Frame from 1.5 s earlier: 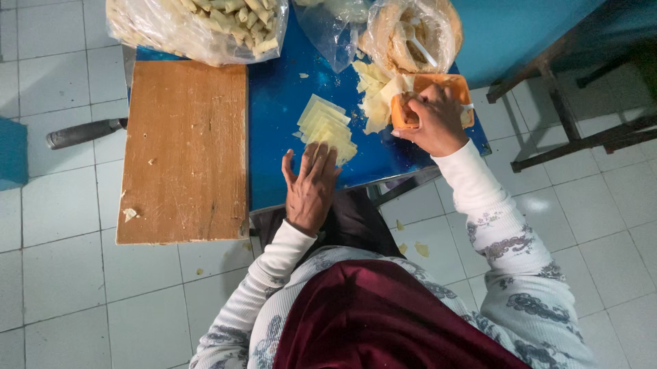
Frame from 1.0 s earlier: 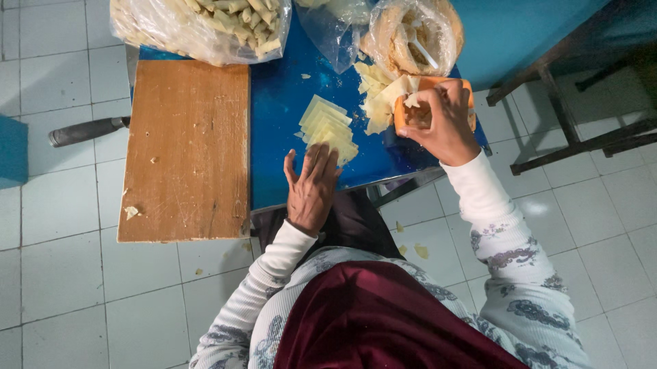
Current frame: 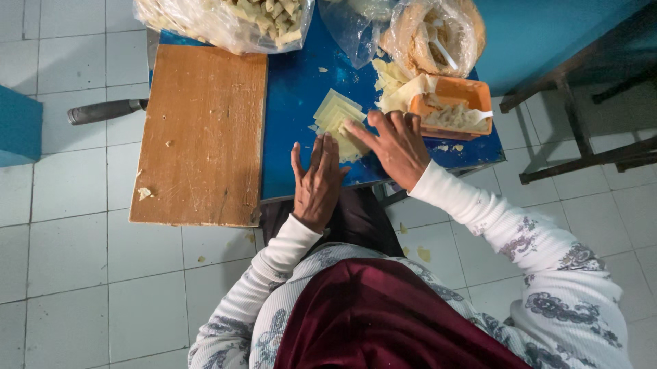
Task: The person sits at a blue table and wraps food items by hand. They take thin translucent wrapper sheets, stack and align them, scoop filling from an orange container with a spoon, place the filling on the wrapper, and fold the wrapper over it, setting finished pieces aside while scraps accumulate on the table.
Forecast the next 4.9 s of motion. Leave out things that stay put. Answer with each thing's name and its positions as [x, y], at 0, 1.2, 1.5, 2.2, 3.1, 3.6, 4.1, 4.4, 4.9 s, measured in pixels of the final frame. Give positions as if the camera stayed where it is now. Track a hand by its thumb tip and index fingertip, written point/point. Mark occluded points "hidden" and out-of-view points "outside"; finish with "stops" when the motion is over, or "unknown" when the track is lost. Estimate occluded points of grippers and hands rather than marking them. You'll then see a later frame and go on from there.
white plastic spoon: [442, 49] [442, 49] [442, 49] [442, 49] [442, 49] [446, 46] [448, 43] [450, 42] [463, 50]
left hand: [346, 170]/[333, 140] [354, 164]/[339, 141] [357, 165]/[338, 143] [358, 163]/[339, 143] [344, 168]/[337, 147] [334, 157]/[323, 144] [334, 154]/[328, 151] stops
right hand: [380, 140]/[352, 123] [361, 123]/[331, 107] [374, 114]/[340, 100] [367, 92]/[331, 76] [426, 110]/[407, 102] [444, 39]/[451, 35] [454, 36]/[455, 32] [465, 39]/[464, 44] [484, 53]/[486, 55]

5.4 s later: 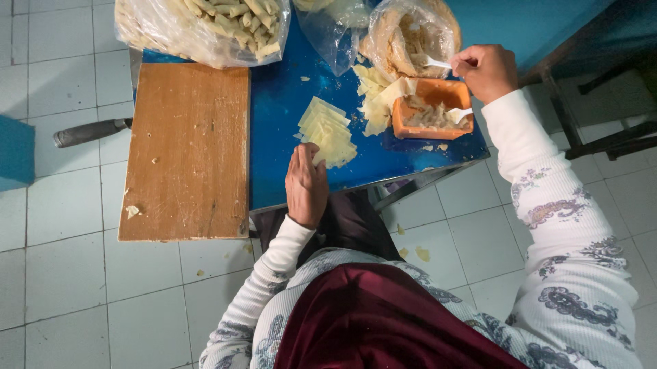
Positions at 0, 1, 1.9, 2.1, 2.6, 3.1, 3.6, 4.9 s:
white plastic spoon: [434, 63] [348, 142] [349, 116] [369, 118] [392, 124] [381, 127] stops
right hand: [453, 60]/[453, 61] [364, 133]/[364, 133] [366, 125]/[367, 120] [387, 124]/[388, 121] [399, 140]/[395, 125] [361, 153]/[356, 143] [360, 157]/[356, 143] [355, 161]/[345, 150]

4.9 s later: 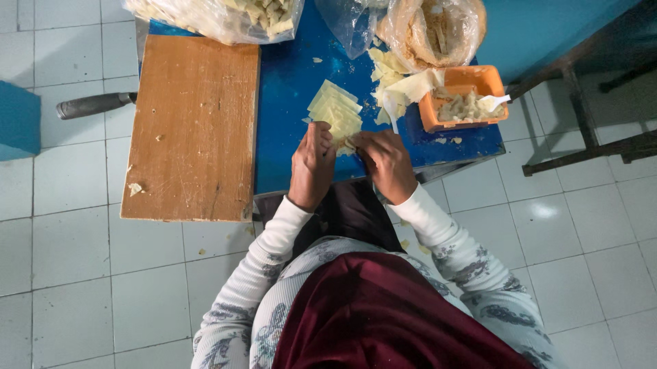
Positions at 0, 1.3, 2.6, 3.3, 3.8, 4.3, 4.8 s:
thin yellow wrapper sheet: [344, 138] [341, 134] [338, 128] [338, 116] [342, 112] [342, 103] [338, 120]
left hand: [331, 145]/[327, 125] [339, 145]/[337, 139] [336, 132]/[333, 127] [331, 141]/[331, 124] [342, 157]/[341, 136] [342, 151]/[341, 135] [335, 126]/[333, 112]
right hand: [363, 150]/[354, 138] [350, 142]/[349, 135] [350, 135]/[348, 128] [356, 126]/[341, 109] [353, 111]/[350, 101] [353, 104]/[351, 94] [354, 121]/[348, 113]

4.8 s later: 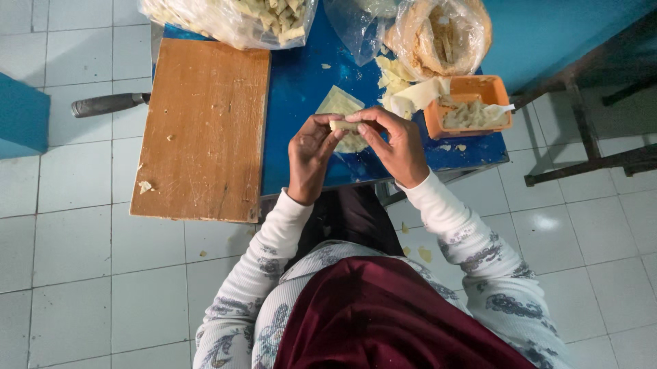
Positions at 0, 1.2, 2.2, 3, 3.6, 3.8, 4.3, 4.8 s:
white plastic spoon: [401, 125] [401, 125] [409, 119] [459, 55] [382, 116] [364, 133] [363, 139] [400, 130]
left hand: [341, 131]/[340, 117] [324, 148]/[312, 132] [329, 146]/[324, 142] [326, 145]/[326, 131] [329, 141]/[321, 127] [330, 140]/[321, 126] [333, 138]/[327, 121] [343, 156]/[337, 129]

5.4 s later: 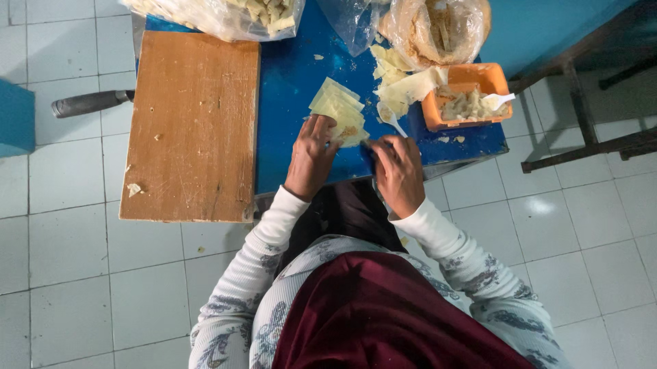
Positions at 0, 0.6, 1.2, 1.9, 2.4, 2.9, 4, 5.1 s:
thin yellow wrapper sheet: [348, 129] [347, 129] [344, 134] [344, 125] [343, 126] [342, 125] [340, 103] hidden
left hand: [339, 143]/[332, 124] [342, 151]/[337, 127] [343, 152]/[338, 127] [335, 126]/[335, 123] [342, 130]/[340, 128] [338, 119]/[334, 120] [343, 151]/[341, 127] [353, 155]/[351, 126]
right hand: [379, 155]/[369, 139] [364, 133]/[370, 129] [368, 139]/[356, 126] [357, 125]/[356, 116] [348, 132]/[351, 123] [351, 128]/[351, 120] [361, 111]/[345, 91] unknown

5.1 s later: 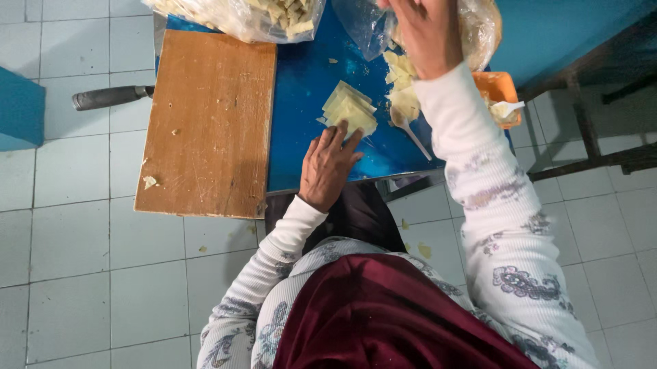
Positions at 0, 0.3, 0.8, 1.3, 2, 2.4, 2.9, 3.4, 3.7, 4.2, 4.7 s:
white plastic spoon: [411, 133] [411, 133] [422, 104] [451, 57] [399, 91] [370, 121] [365, 126] [366, 129] [372, 127] [389, 114] [393, 117]
left hand: [361, 157]/[360, 129] [359, 158]/[361, 130] [356, 156]/[359, 130] [355, 157]/[360, 131] [334, 137]/[320, 129] [332, 134]/[326, 132] [332, 128]/[328, 130] [331, 128]/[331, 118] [334, 127]/[335, 117] [339, 123]/[340, 118] [340, 129]/[340, 117]

